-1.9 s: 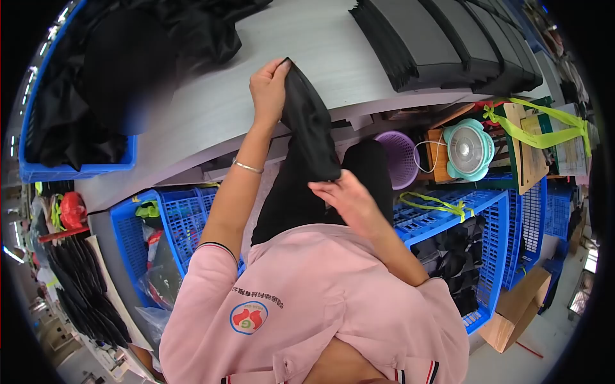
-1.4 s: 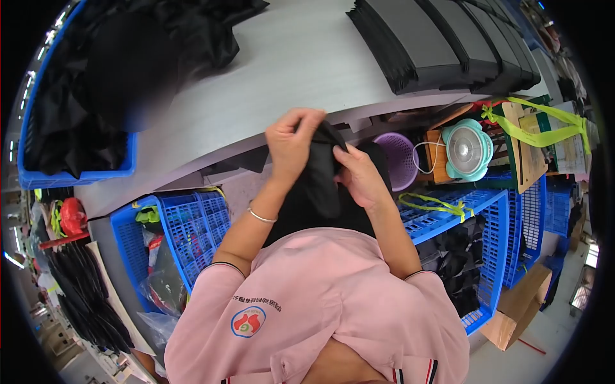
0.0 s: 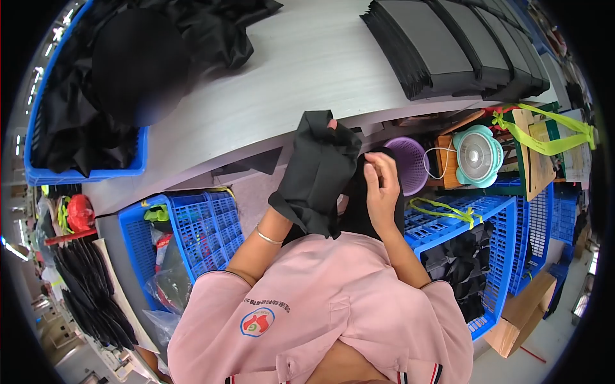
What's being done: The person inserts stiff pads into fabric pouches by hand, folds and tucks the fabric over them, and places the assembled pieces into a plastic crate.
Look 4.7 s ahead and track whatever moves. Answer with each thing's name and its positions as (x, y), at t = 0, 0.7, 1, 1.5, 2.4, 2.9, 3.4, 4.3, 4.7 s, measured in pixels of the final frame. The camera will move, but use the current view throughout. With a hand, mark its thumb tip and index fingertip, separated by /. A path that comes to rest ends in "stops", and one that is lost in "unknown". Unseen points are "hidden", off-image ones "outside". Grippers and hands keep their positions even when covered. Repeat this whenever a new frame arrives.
black fabric pouch: (317, 175) (325, 179) (309, 180) (322, 183) (325, 200) (312, 53) (323, 47) (342, 59) (353, 62)
left hand: (337, 159)/(344, 138) (330, 180)/(342, 166) (314, 174)/(323, 159) (318, 190)/(323, 169) (327, 196)/(333, 174) (310, 119)/(314, 101) (339, 59)/(341, 53) (334, 102)/(340, 84) (297, 77)/(297, 74)
right hand: (365, 167)/(368, 158) (389, 129)/(374, 129) (361, 163)/(364, 133) (361, 152)/(363, 142) (356, 175)/(359, 168) (385, 47)/(385, 36) (374, 83)/(363, 80) (341, 111)/(346, 106) (384, 92)/(389, 85)

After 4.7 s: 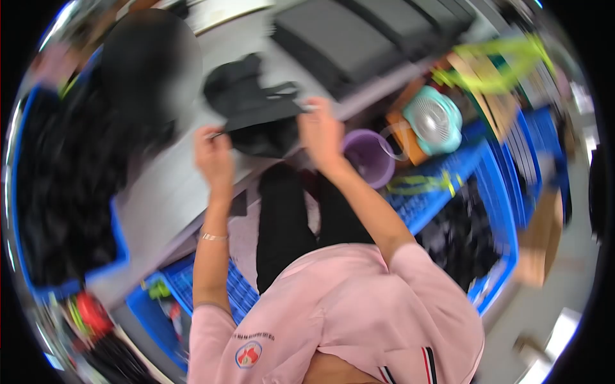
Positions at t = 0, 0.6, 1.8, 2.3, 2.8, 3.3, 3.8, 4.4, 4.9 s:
black fabric pouch: (254, 108) (260, 105) (216, 124) (216, 124) (216, 124) (226, 108) (252, 126) (258, 149) (261, 156)
stiff gray and black pad: (317, 46) (317, 46) (324, 36) (270, 178) (281, 189) (297, 171) (300, 181) (305, 194) (311, 196)
left hand: (219, 135)/(217, 131) (231, 148)/(217, 127) (288, 175)/(296, 155) (258, 201)/(290, 154) (291, 195)/(298, 177) (247, 146)/(240, 137) (296, 185)/(316, 153) (292, 198)/(254, 171) (288, 202)/(278, 173)
right hand: (305, 113)/(308, 102) (298, 113)/(304, 104) (337, 61)/(342, 62) (313, 213)/(310, 211) (314, 220)/(315, 191) (323, 191)/(317, 173) (291, 161)/(296, 156) (301, 148)/(286, 142) (305, 153)/(290, 150)

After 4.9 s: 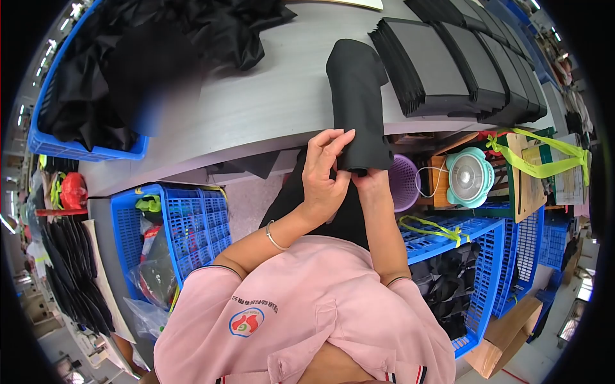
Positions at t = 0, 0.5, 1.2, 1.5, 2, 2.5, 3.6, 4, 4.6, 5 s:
black fabric pouch: (358, 106) (354, 103) (336, 91) (365, 83) (346, 91) (328, 135) (338, 165) (333, 166) (342, 166) (344, 177)
left hand: (340, 165)/(352, 133) (341, 164)/(342, 128) (317, 157)/(324, 141) (341, 163)/(347, 161) (340, 169)/(344, 171) (315, 143)/(323, 143) (310, 165)/(324, 167) (315, 156)/(323, 155) (325, 166)/(325, 158) (324, 175)/(322, 165)
right hand: (371, 135)/(359, 127) (369, 130)/(352, 123) (337, 141)/(342, 127) (336, 150)/(338, 141) (323, 144)/(331, 133) (317, 203)/(317, 198) (359, 170)/(359, 169) (348, 161)/(354, 157) (355, 187)/(348, 179) (344, 188)/(345, 188)

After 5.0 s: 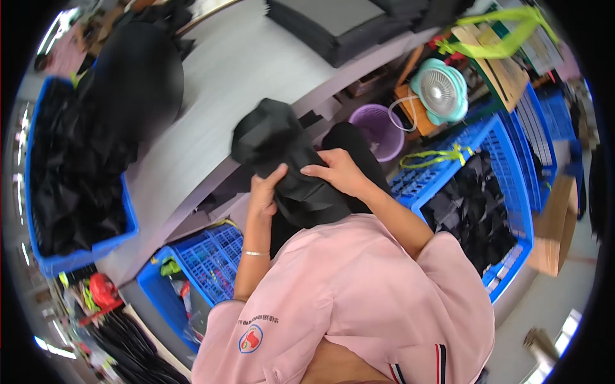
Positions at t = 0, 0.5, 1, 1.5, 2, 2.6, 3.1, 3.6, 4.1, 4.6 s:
black fabric pouch: (286, 161) (340, 158) (513, 224) hidden hidden hidden hidden hidden hidden hidden
black fabric pouch: hidden hidden hidden (145, 111) (150, 106) (159, 147) (176, 148) (244, 177) (256, 201) (246, 154)
left hand: (284, 166)/(281, 157) (322, 176)/(323, 161) (321, 193)/(321, 178) (246, 145)/(248, 137) (169, 105)/(168, 102) (169, 143)/(146, 159) (244, 149)/(243, 143) (344, 188)/(333, 165) (228, 181)/(232, 145) (296, 173)/(291, 172)
right hand: (305, 168)/(310, 167) (378, 184)/(374, 179) (504, 251)/(501, 253) (448, 197)/(457, 190) (267, 133)/(258, 121) (225, 158)/(219, 154) (242, 151)/(238, 139) (238, 160)/(234, 147) (249, 150)/(245, 139) (261, 141)/(258, 133)

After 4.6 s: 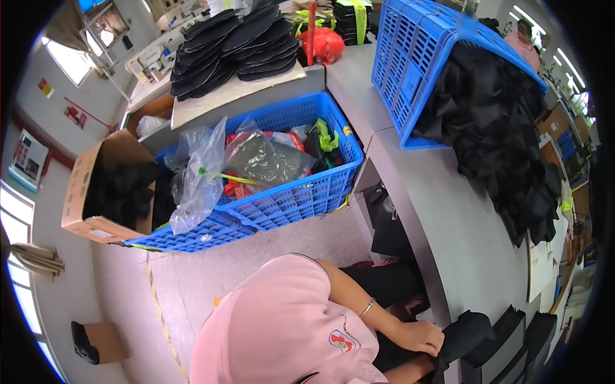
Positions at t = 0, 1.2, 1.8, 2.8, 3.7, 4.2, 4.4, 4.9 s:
black fabric pouch: (461, 338) (428, 331) (422, 353) (461, 321) (460, 303) (470, 296) (486, 301) (494, 302)
left hand: (433, 357)/(431, 350) (490, 309)/(480, 317) (422, 351)/(432, 348) (446, 322)/(454, 320) (431, 286)/(437, 288) (438, 304)/(435, 303) (444, 309)/(445, 307) (473, 298)/(476, 283)
right hand: (450, 324)/(453, 317) (457, 338)/(458, 332) (414, 286)/(407, 297) (475, 343)/(472, 336) (450, 349)/(449, 348) (494, 311)/(492, 308) (502, 322)/(504, 322) (475, 317)/(476, 308)

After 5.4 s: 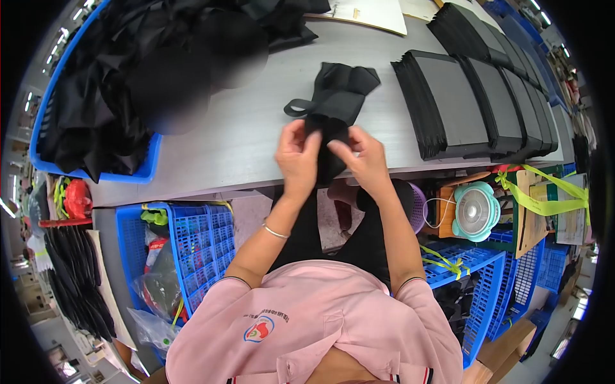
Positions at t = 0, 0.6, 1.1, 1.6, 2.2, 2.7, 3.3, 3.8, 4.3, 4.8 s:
black fabric pouch: (333, 110) (338, 116) (338, 116) (338, 116) (338, 116) (339, 108) (367, 153) (382, 164) (384, 167) (372, 164)
stiff gray and black pad: (452, 100) (452, 100) (447, 94) (377, 182) (339, 199) (351, 203) (361, 210) (369, 216) (367, 223) (357, 217)
left hand: (315, 133)/(308, 123) (396, 301)/(402, 305) outside (365, 201)/(390, 189) (353, 210)/(362, 193) (322, 168)/(324, 152) (370, 223)/(392, 218) (364, 220)/(361, 179) (351, 218)/(367, 196) (346, 217)/(358, 193)
right hand: (339, 146)/(345, 138) (430, 133)/(438, 121) (450, 118)/(452, 121) (377, 237)/(377, 237) (368, 244)/(378, 226) (372, 233)/(365, 219) (359, 193)/(364, 177) (399, 171)/(382, 157) (395, 184)/(381, 170) (386, 173)/(370, 164)

